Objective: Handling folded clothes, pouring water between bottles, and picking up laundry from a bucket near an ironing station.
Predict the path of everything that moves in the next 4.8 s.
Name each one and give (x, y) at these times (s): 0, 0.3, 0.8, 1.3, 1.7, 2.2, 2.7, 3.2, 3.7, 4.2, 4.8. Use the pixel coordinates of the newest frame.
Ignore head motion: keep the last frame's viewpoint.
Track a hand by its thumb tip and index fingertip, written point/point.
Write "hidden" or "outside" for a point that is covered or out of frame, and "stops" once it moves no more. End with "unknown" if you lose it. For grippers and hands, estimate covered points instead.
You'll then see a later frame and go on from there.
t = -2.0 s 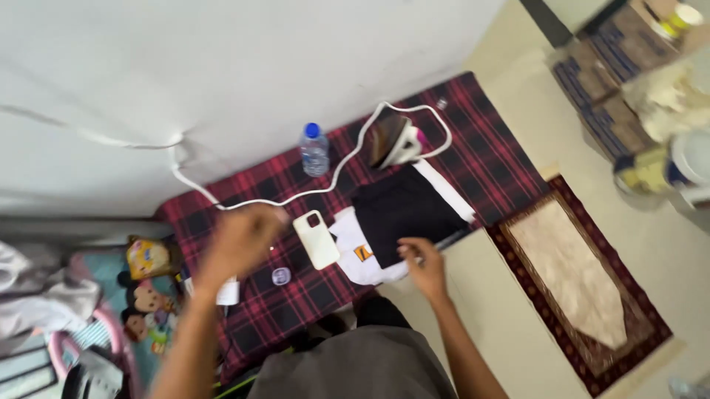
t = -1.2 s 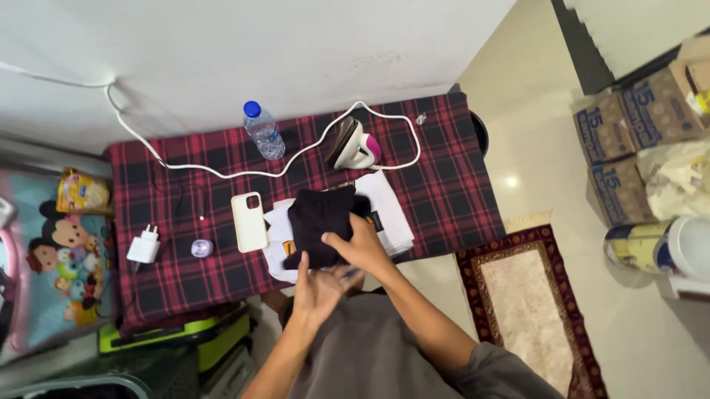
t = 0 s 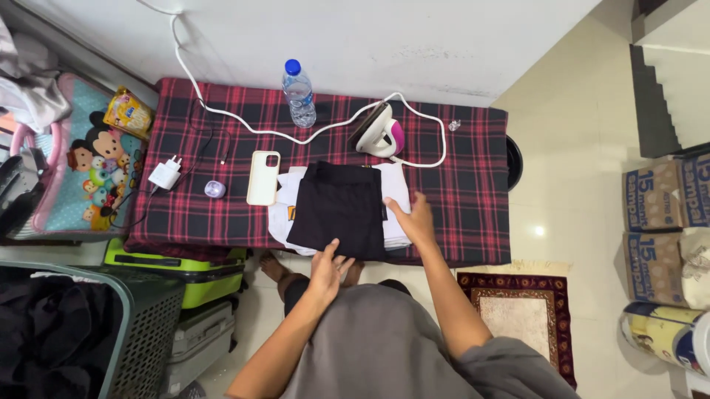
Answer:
folded black garment: (338, 211) (337, 206) (341, 223) (332, 277) (367, 302) (486, 338) (547, 306) (539, 295) stops
stack of folded white clothes: (342, 209) (341, 205) (345, 233) (336, 294) (368, 324) (482, 346) (545, 306) (540, 297) stops
left hand: (336, 243)/(335, 242) (347, 251)/(355, 260) (341, 249)/(358, 244) (319, 311)/(315, 297) (364, 328)/(356, 315) (529, 337)/(518, 324) (596, 299)/(588, 288) (517, 300)/(523, 277) (545, 397)/(559, 379) outside (489, 397)/(485, 378)
right hand: (388, 197)/(412, 185) (375, 200)/(387, 200) (388, 246)/(398, 230) (395, 277)/(369, 276) (421, 351)/(415, 322) (545, 384)/(533, 374) (591, 333)/(589, 332) (538, 340)/(546, 345) outside outside outside

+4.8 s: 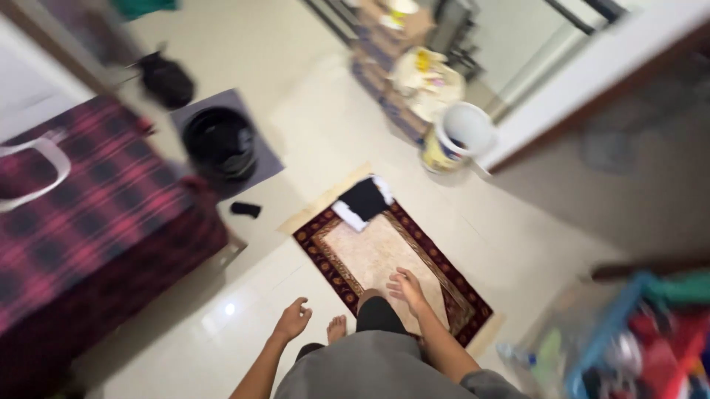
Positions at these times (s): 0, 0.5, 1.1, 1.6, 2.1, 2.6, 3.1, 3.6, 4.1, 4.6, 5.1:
black bucket of laundry: (220, 144) (220, 144) (220, 144) (217, 130) (208, 117) (265, 143) (363, 285) outside outside outside hidden
left hand: (310, 307)/(304, 296) (287, 260)/(283, 256) (249, 168)/(246, 166) (244, 173)/(241, 171) (255, 188)/(251, 186) (249, 202)/(251, 193) (262, 272)/(270, 269) outside outside outside (477, 380)/(475, 376)
right hand: (397, 276)/(398, 269) (338, 228)/(334, 229) (274, 170)/(272, 166) (246, 146)/(250, 138) (208, 125)/(203, 118) (263, 147)/(268, 151) (347, 281)/(344, 288) outside outside outside outside

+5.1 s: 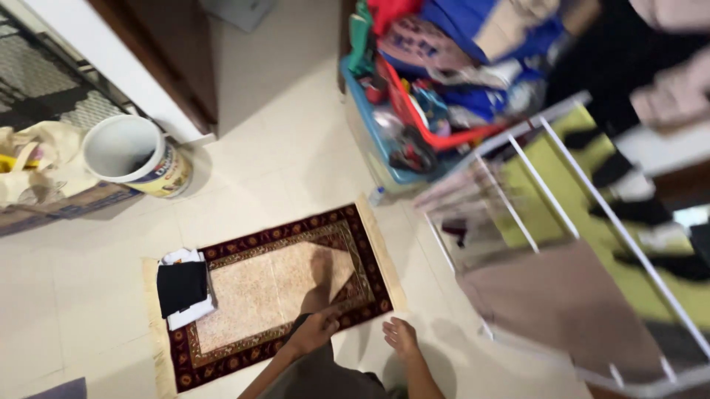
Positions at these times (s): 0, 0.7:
left hand: (336, 322)/(338, 315) (243, 68)/(235, 62)
right hand: (397, 318)/(392, 318) (338, 119)/(337, 122)

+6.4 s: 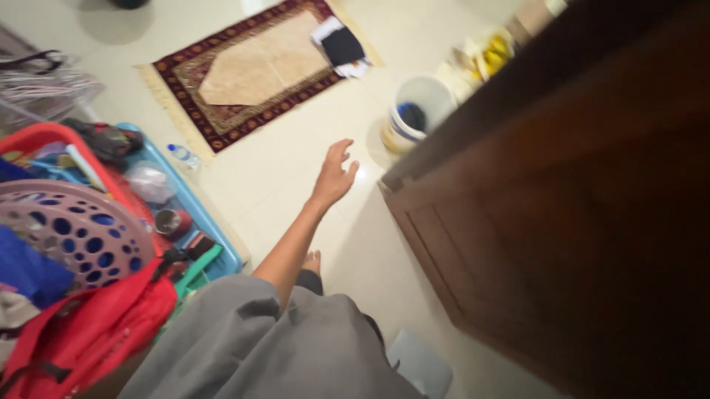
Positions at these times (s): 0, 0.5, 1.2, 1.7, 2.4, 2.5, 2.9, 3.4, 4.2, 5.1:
left hand: (357, 163)/(350, 139) (270, 44)/(260, 26) outside outside outside outside outside outside outside outside
right hand: (407, 382)/(407, 376) (383, 151)/(388, 147) outside outside outside outside outside outside outside outside

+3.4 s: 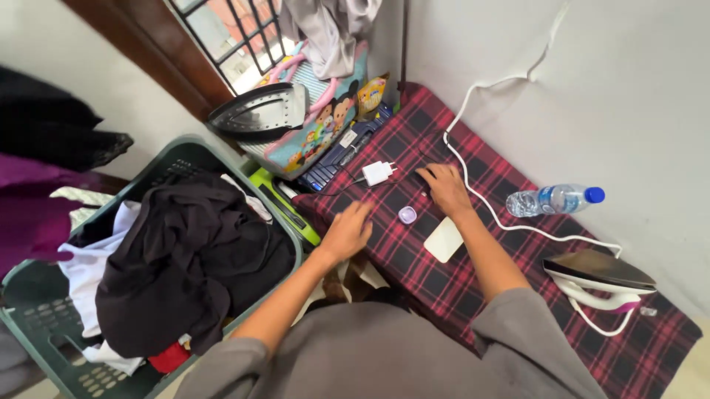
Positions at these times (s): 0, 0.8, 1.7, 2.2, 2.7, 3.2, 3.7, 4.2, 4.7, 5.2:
white charger with black cable: (377, 173) (379, 185) (289, 190) (261, 174) (272, 162) (286, 146) (296, 101) (306, 66) (297, 69) (287, 65)
small round purple case: (407, 215) (408, 213) (345, 218) (346, 110) (309, 88) (281, 71) (281, 71) (281, 71) (281, 71) hidden
left hand: (370, 229)/(374, 210) (380, 200)/(371, 179) (300, 197)/(293, 191) (271, 181)/(267, 174) (293, 174)/(274, 167) (292, 155)/(282, 152) (295, 135)/(295, 125) (343, 183)/(330, 161) (327, 201)/(319, 189) (277, 257)/(279, 246)
right hand: (431, 185)/(417, 167) (398, 213)/(418, 192) (345, 222)/(361, 176) (351, 109)/(340, 110) (304, 87)/(292, 73) (307, 120)/(306, 124) (307, 124)/(307, 97) (307, 87)/(315, 64) (305, 89)/(307, 65) (323, 149)/(325, 140)

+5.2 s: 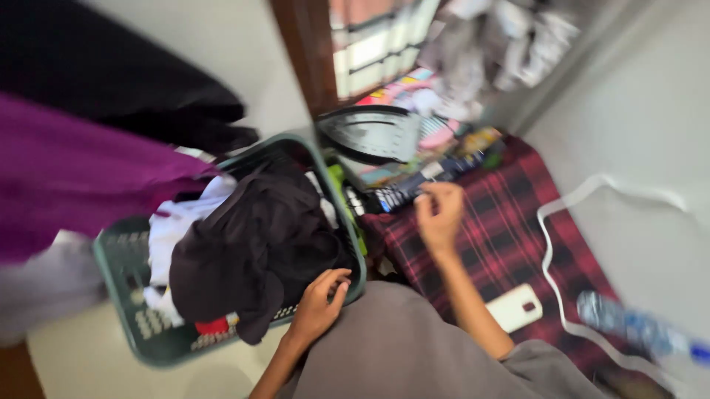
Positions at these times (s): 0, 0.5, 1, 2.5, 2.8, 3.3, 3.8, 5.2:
clear water bottle with blue cap: (638, 327) (638, 327) (638, 327) (638, 327) (638, 327) (638, 327) (631, 329) outside
white and magenta iron: outside outside outside outside outside outside outside (659, 392)
left hand: (350, 287)/(353, 275) (376, 378)/(385, 376) outside (537, 367)/(536, 361) (535, 362)/(534, 355) (563, 358)/(573, 347) (639, 348)/(638, 309) outside
right hand: (428, 195)/(433, 187) (341, 363)/(339, 349) outside outside outside outside outside outside

